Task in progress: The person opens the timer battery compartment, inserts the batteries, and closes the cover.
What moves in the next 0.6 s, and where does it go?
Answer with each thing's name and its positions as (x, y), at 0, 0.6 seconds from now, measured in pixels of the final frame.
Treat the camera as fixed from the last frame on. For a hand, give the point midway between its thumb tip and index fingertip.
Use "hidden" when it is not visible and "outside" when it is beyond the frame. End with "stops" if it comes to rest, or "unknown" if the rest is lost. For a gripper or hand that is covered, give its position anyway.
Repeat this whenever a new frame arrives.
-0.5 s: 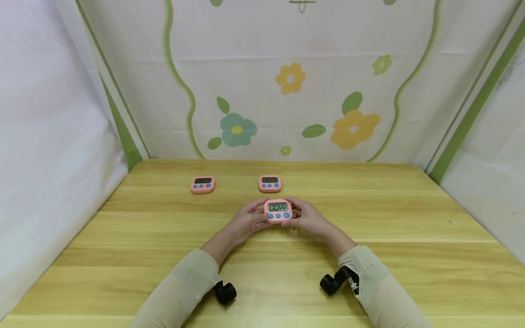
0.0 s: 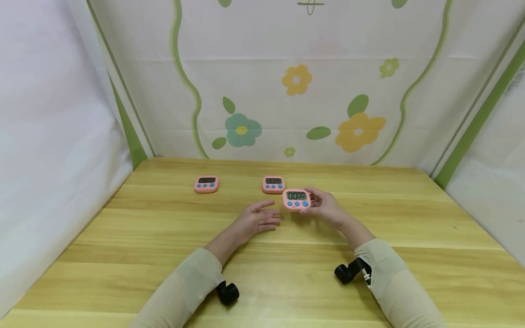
pink digital timer: (297, 200) (321, 186)
right hand: (302, 201) (328, 187)

